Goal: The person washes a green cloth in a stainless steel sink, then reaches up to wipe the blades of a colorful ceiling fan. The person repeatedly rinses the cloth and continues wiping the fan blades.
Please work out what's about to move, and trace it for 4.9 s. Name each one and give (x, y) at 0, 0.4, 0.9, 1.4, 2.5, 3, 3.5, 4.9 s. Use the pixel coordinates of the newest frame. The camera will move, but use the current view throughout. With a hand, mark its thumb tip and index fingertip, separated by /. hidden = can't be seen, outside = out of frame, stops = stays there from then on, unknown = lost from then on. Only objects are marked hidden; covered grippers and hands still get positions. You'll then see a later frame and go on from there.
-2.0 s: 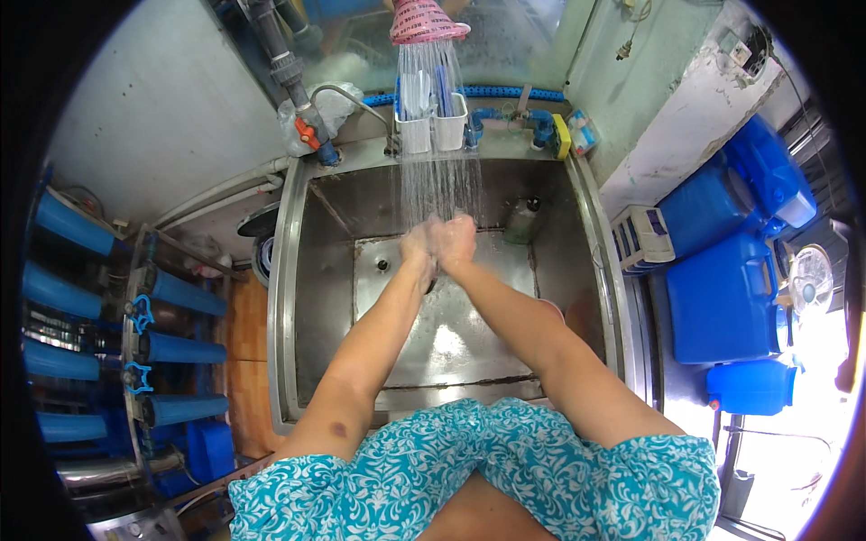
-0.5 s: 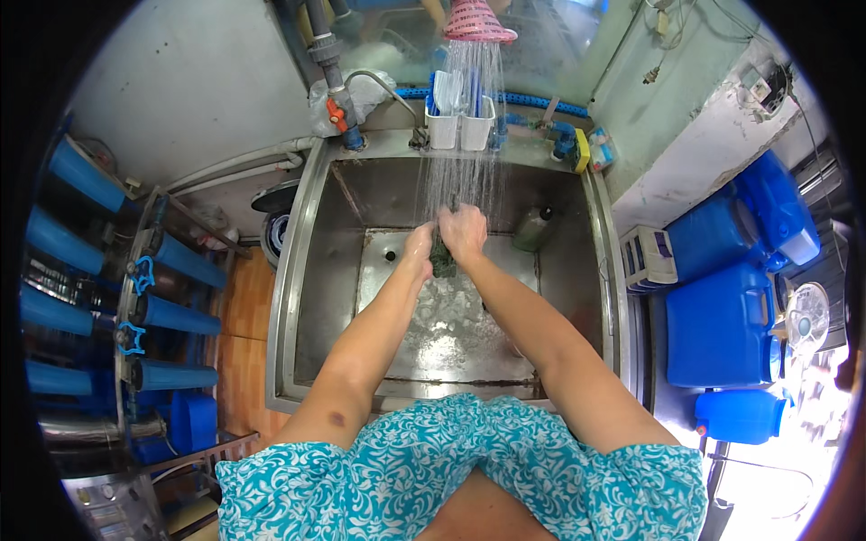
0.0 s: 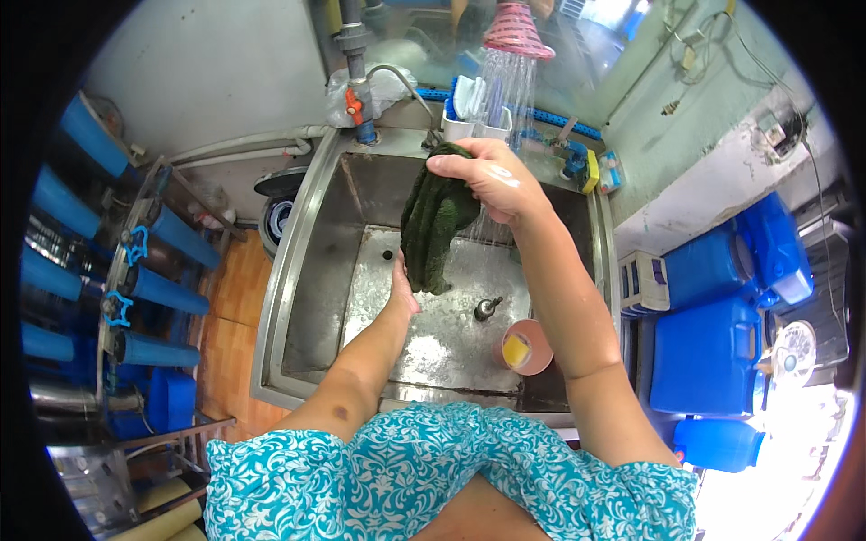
green cloth: (436, 216) (426, 245) (471, 276) (441, 262) (436, 257) (460, 269) (435, 237) (448, 230)
left hand: (404, 251)/(424, 252) (426, 235)/(454, 230) (468, 216)/(475, 222) (430, 228)/(452, 236) (426, 224)/(442, 226) (447, 241)/(455, 242) (427, 229)/(452, 237) (436, 228)/(454, 234)
right hand: (434, 169)/(433, 170) (415, 255)/(428, 248) (471, 238)/(462, 242) (441, 236)/(440, 237) (428, 231)/(433, 231) (447, 213)/(458, 218) (421, 242)/(436, 234) (434, 230)/(452, 224)

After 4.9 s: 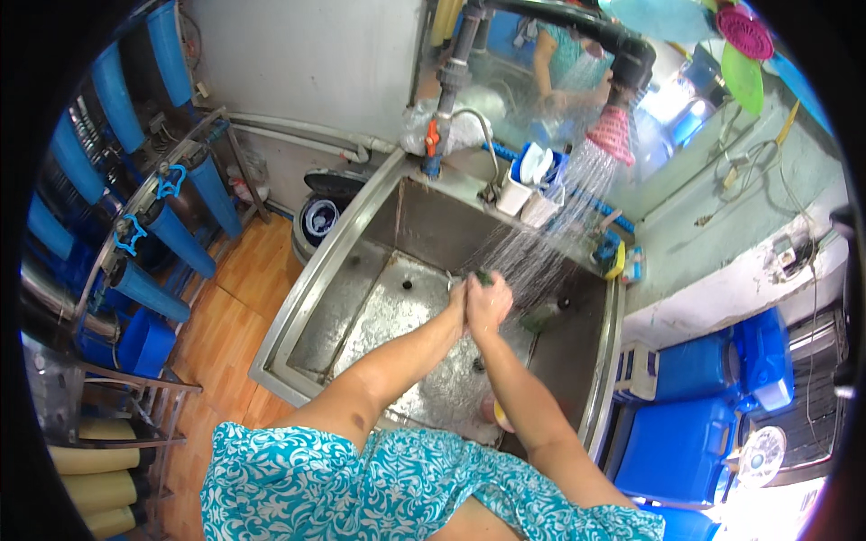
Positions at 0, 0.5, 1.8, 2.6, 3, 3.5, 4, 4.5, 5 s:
green cloth: (482, 280) (485, 299) (483, 315) (475, 310) (492, 319) (490, 317) (463, 296) (494, 290) (486, 283)
left hand: (470, 275)/(485, 285) (463, 285)/(476, 293) (454, 328)/(446, 291) (451, 269)/(460, 261) (492, 302)/(482, 250) (476, 317)/(478, 301) (447, 272)/(465, 282) (510, 288)/(506, 279) (482, 246)/(499, 255)
right hand: (472, 276)/(488, 275) (517, 263)/(505, 261) (496, 304)/(478, 290) (507, 294)/(513, 279) (497, 277)/(490, 271) (515, 297)/(511, 299) (477, 280)/(476, 280) (518, 276)/(483, 269) (492, 249)/(500, 244)

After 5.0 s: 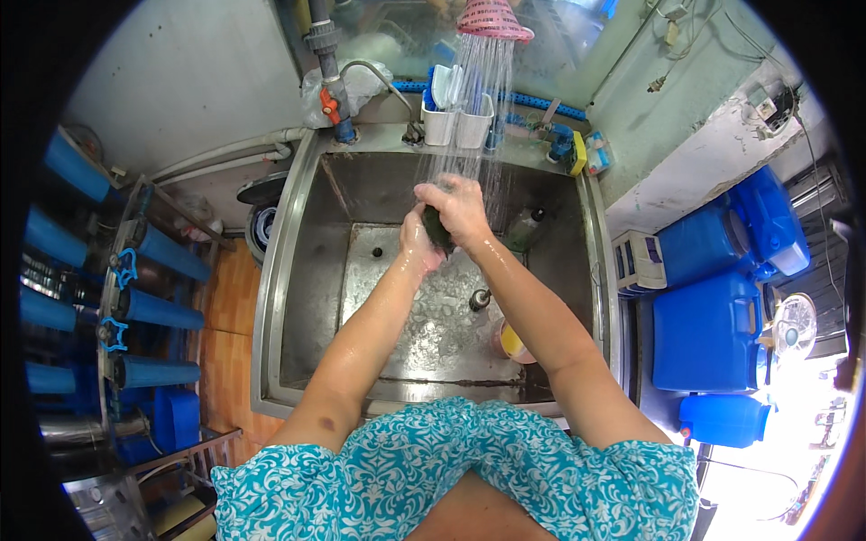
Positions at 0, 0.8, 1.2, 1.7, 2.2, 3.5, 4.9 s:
green cloth: (436, 227) (418, 290) (424, 309) (430, 328) (472, 331) (456, 324) (477, 286)
left hand: (418, 192)/(442, 193) (459, 270)/(468, 287) (439, 349)/(437, 352) (433, 310)/(424, 317) (321, 100)/(349, 112) (465, 317)/(468, 312) (461, 310)/(467, 261)
right hand: (424, 192)/(435, 182) (406, 350)/(399, 343) (396, 385)/(396, 379) (409, 371)/(408, 370) (471, 316)/(466, 325) (425, 365)/(421, 360) (480, 273)/(471, 259)

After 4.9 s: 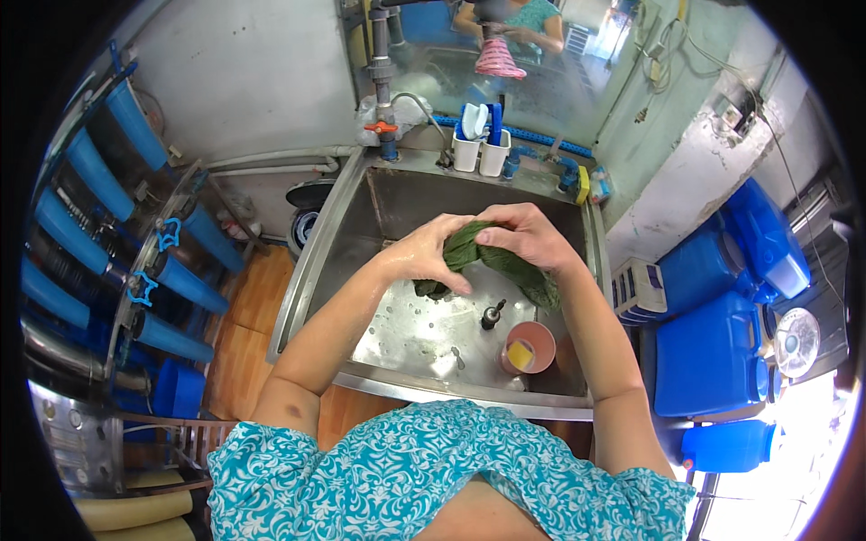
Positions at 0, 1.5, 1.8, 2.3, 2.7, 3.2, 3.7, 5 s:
green cloth: (480, 254) (517, 228) (511, 215) (462, 179) (344, 60) outside outside outside
left hand: (466, 275)/(475, 240) (476, 262)/(480, 236) (488, 207)/(478, 200) (474, 156)/(499, 150) (371, 26)/(400, 10) outside outside outside
right hand: (482, 238)/(477, 230) (529, 215)/(523, 215) (542, 194)/(501, 186) (463, 200)/(464, 134) outside outside outside outside

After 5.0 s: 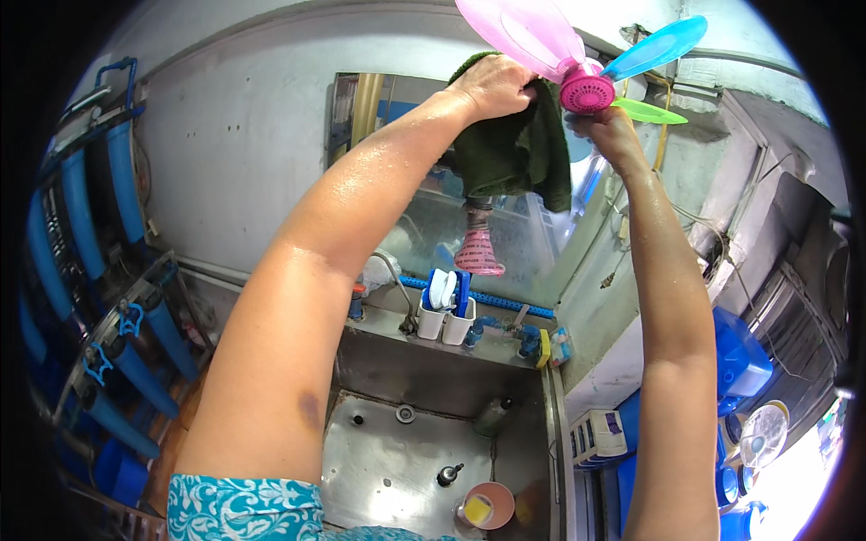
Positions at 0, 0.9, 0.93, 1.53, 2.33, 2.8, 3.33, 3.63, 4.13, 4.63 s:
green cloth: (511, 143) (458, 105) (474, 106) (395, 95) (422, 117) (306, 146) (502, 139) (463, 130) (459, 77) (518, 123)
colorful ceiling fan: (586, 92) (569, 89) (569, 89) (572, 90) (576, 93) (569, 93) (577, 89) (573, 85) (565, 84) (565, 80)
left hand: (531, 93)/(527, 80) (455, 70)/(474, 68) (462, 71)/(481, 66) (378, 51)/(406, 43) (366, 102)/(375, 96) (368, 128)/(360, 115) (520, 101)/(509, 86) (487, 75)/(477, 65) (424, 43)/(451, 37) (511, 65)/(510, 60)
right hand: (572, 124)/(568, 115) (534, 121)/(529, 114) (534, 119)/(529, 112) (537, 121)/(534, 111) (562, 127)/(558, 117) (597, 117)/(588, 106) (614, 99)/(600, 91) (613, 106)/(602, 92) (583, 120)/(575, 102) (578, 122)/(568, 101)

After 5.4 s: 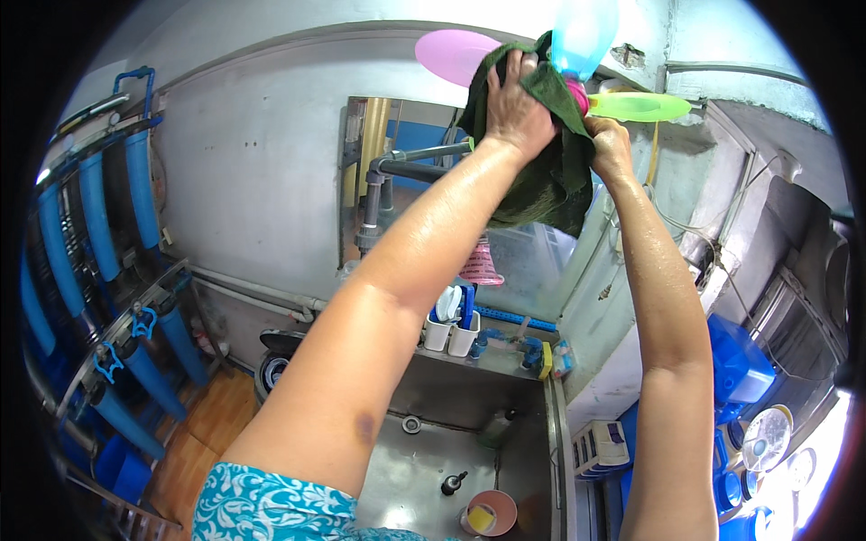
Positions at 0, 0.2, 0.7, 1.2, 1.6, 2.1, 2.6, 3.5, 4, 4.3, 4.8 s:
green cloth: (539, 149) (521, 138) (544, 132) (382, 135) (424, 149) (472, 156) (412, 113) (480, 70) (426, 96) (495, 98) (446, 117)
colorful ceiling fan: (574, 99) (575, 100) (577, 98) (560, 106) (563, 101) (552, 112) (556, 113) (556, 51) (553, 60) (534, 60) (534, 65)
left hand: (555, 107)/(545, 78) (546, 80)/(528, 74) (560, 74)/(516, 49) (362, 95)/(363, 87) (454, 77)/(465, 61) (430, 89)/(419, 84) (420, 106)/(423, 87) (514, 40)/(509, 34) (416, 58)/(422, 51) (464, 66)/(464, 56) (438, 81)/(445, 76)
right hand: (584, 134)/(576, 122) (584, 130)/(579, 117) (584, 123)/(585, 126) (612, 117)/(605, 108) (615, 80)/(603, 68) (586, 99)/(630, 94) (546, 117)/(582, 107) (544, 60)/(572, 53) (538, 65)/(573, 64) (517, 65)/(551, 79) (517, 70)/(551, 82)

